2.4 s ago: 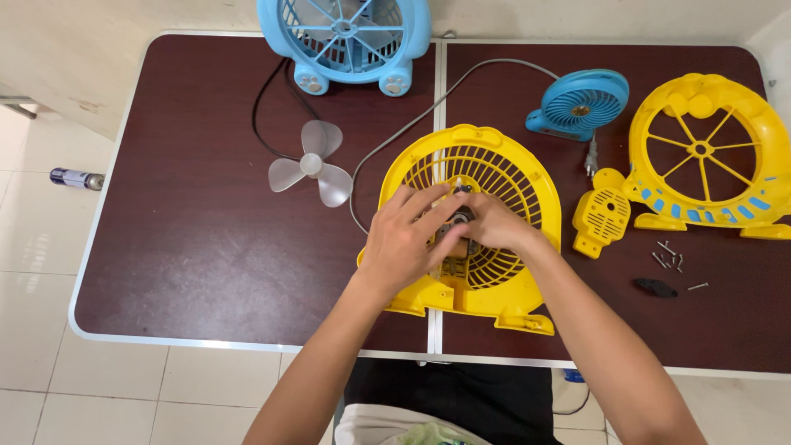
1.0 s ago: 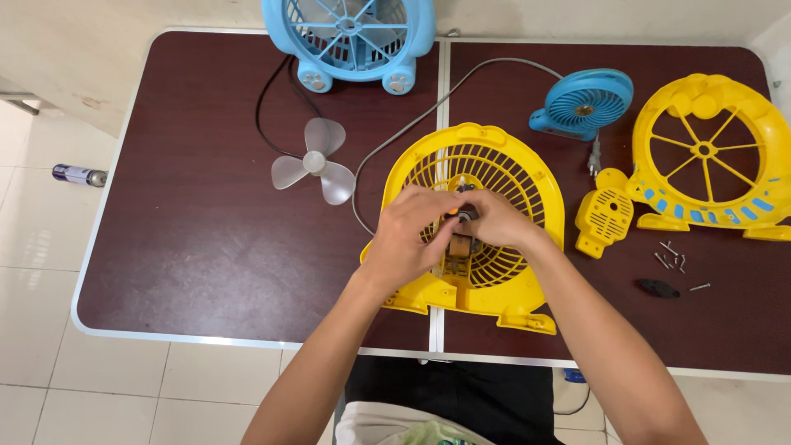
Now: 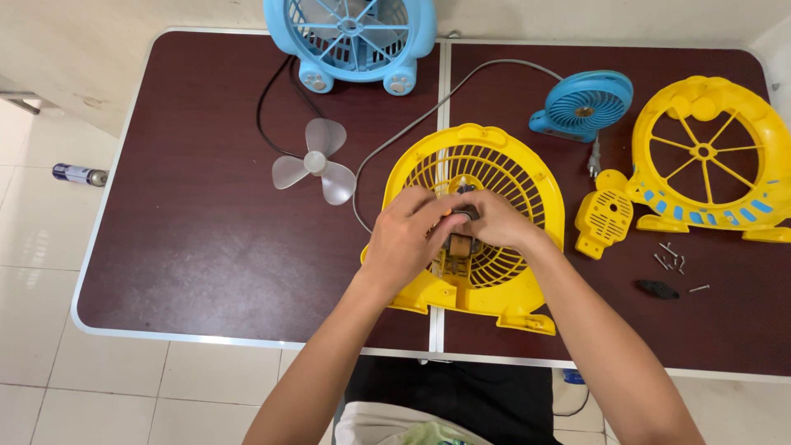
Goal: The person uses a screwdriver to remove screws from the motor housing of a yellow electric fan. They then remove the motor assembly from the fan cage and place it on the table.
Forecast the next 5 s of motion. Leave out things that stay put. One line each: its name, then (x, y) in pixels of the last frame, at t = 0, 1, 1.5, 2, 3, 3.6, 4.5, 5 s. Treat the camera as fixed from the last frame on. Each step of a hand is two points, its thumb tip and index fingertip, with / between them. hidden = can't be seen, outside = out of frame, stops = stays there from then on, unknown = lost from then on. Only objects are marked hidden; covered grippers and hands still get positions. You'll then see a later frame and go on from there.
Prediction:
black and orange screwdriver: (446, 215) (443, 220) (448, 222) (446, 224) stops
left hand: (461, 221)/(458, 199) (441, 217)/(457, 196) (459, 233)/(458, 208) (453, 233)/(458, 207) (461, 235)/(455, 214) (440, 236)/(436, 216) (438, 234)/(430, 223) (431, 239)/(429, 223)
right hand: (453, 228)/(447, 210) (460, 238)/(446, 214) (455, 235)/(457, 217) (452, 235)/(451, 219) (465, 230)/(446, 227) (452, 212)/(450, 219) (449, 211)/(454, 223) (448, 211)/(457, 225)

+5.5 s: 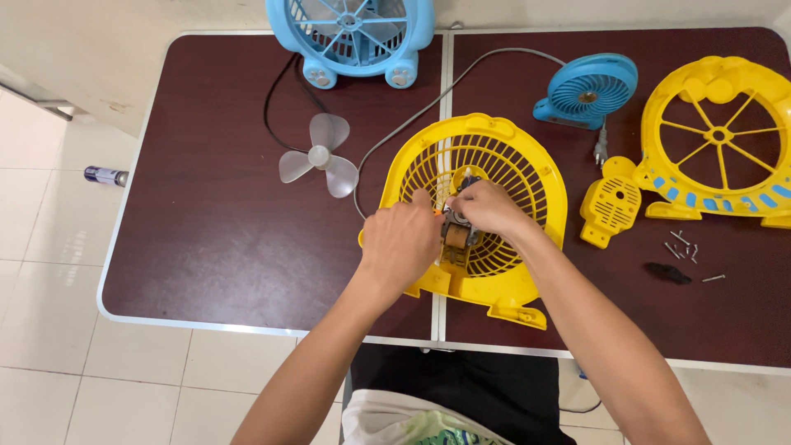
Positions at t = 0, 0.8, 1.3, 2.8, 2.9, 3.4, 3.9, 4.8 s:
black and orange screwdriver: (438, 214) (432, 205) (455, 192) (447, 189) (446, 186) (452, 193) (448, 188) (445, 190)
left hand: (440, 219)/(417, 218) (442, 214)/(428, 193) (460, 203)/(461, 171) (456, 193)/(442, 182) (458, 189)/(440, 179) (464, 201)/(465, 181) (463, 188)/(438, 185) (459, 190)/(443, 182)
right hand: (447, 200)/(457, 215) (458, 205)/(454, 206) (465, 201)/(453, 175) (448, 205)/(442, 188) (452, 202)/(442, 192) (453, 209)/(452, 194) (448, 202)/(458, 199) (460, 204)/(452, 200)

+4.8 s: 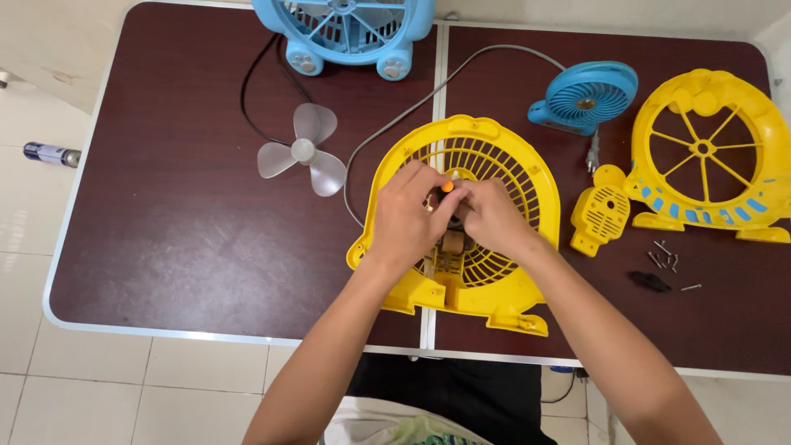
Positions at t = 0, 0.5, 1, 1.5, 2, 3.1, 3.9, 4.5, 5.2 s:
left hand: (462, 192)/(446, 183) (456, 197)/(453, 184) (465, 199)/(444, 182) (458, 192)/(445, 180) (444, 202)/(466, 180) (446, 208)/(473, 180) (471, 201)/(441, 183) (455, 193)/(446, 180) (460, 198)/(448, 181)

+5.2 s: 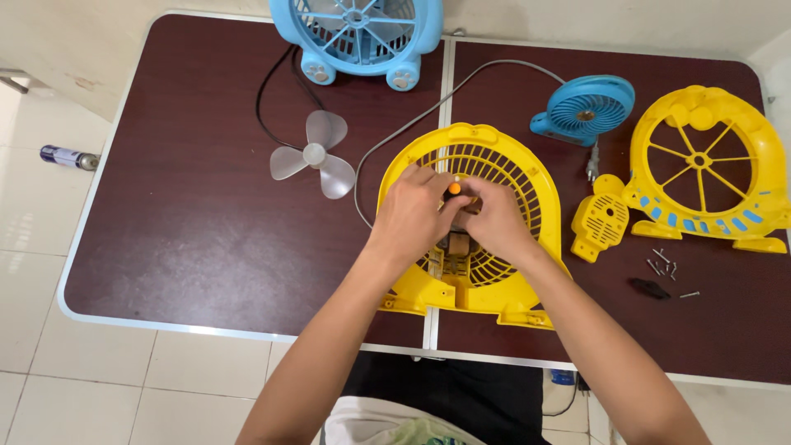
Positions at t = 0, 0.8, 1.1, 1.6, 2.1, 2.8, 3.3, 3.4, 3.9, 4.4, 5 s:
left hand: (464, 201)/(453, 185) (482, 201)/(449, 185) (472, 197)/(465, 167) (470, 192)/(437, 185) (456, 210)/(476, 184) (477, 203)/(460, 170) (472, 199)/(454, 178) (474, 199)/(444, 180) (463, 203)/(448, 186) (458, 200)/(472, 173) (469, 197)/(443, 167)

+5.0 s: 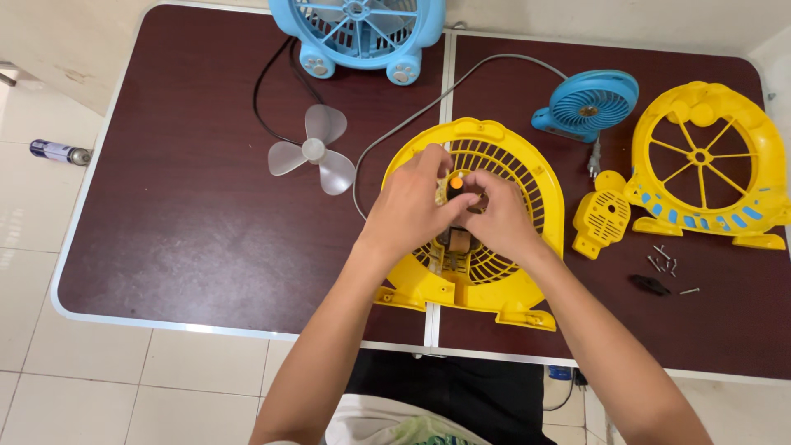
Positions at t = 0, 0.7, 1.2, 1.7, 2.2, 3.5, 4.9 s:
black and orange screwdriver: (455, 188) (441, 183) (434, 178) (508, 178) (708, 230) (723, 251) (532, 215)
black motor bracket: (649, 284) (649, 284) (649, 284) (649, 284) (649, 284) hidden (536, 219)
long metal screw: hidden hidden hidden hidden (734, 249) (754, 262) (787, 328)
left hand: (471, 198)/(445, 168) (454, 184)/(435, 171) (442, 170)/(430, 156) (529, 182)/(521, 166) (710, 253)/(704, 226) (720, 273)/(717, 242) (536, 233)/(538, 210)
right hand: (453, 212)/(461, 190) (452, 228)/(455, 213) (451, 214)/(453, 203) (526, 196)/(521, 177) (723, 247)/(721, 227) (736, 272)/(748, 247) (551, 229)/(553, 216)

